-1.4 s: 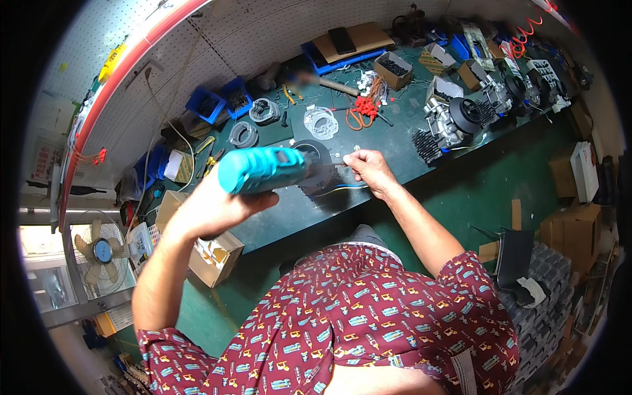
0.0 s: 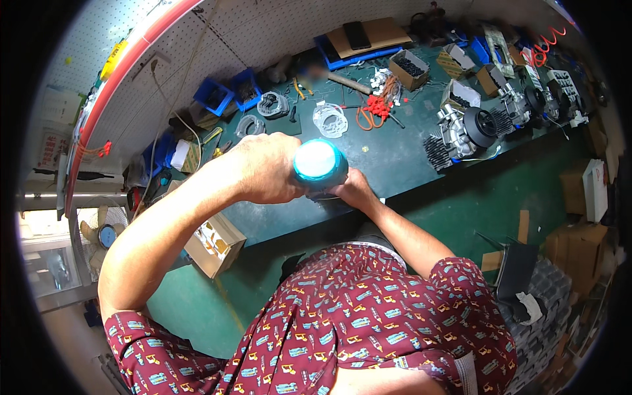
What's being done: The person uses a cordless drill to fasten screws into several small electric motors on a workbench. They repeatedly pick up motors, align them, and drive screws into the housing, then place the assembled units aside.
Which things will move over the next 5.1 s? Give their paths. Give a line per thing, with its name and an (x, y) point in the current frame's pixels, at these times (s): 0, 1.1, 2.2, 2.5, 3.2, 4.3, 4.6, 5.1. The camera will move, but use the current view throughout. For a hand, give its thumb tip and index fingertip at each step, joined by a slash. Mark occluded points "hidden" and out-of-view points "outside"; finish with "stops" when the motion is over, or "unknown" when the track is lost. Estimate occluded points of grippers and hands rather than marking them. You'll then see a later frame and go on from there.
teal cordless drill: (319, 168) (205, 210) (198, 230) (198, 230) (205, 238) (271, 139) (269, 137) (256, 130)
left hand: (297, 194)/(299, 168) (223, 230)/(219, 214) (206, 247)/(209, 235) (207, 247)/(210, 234) (214, 247)/(214, 237) (244, 169)/(251, 148) (244, 165)/(259, 146) (234, 168)/(243, 145)
right hand: (325, 189)/(327, 169) (378, 166)/(379, 155) (295, 192)/(295, 186) (291, 190)/(286, 185) (292, 185)/(286, 187) (324, 180)/(322, 178) stops

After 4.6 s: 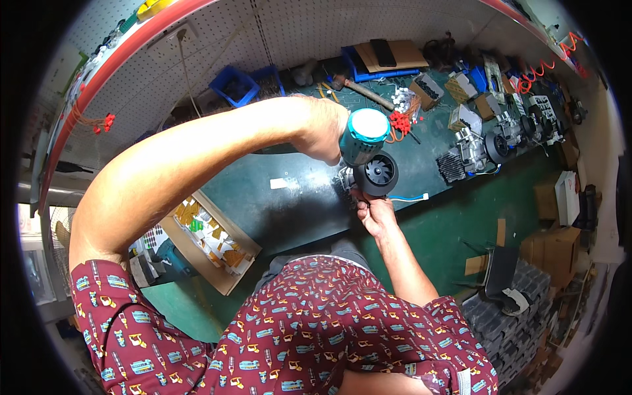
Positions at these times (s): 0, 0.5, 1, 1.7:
teal cordless drill: (363, 135) (352, 126) (280, 197) (274, 198)
left hand: (332, 160)/(342, 142) (325, 162)/(326, 139) (284, 210)/(270, 195) (276, 210)/(266, 203)
right hand: (364, 187)/(361, 184) (361, 185)/(359, 182) (409, 204)/(404, 201) (462, 120)/(460, 118)

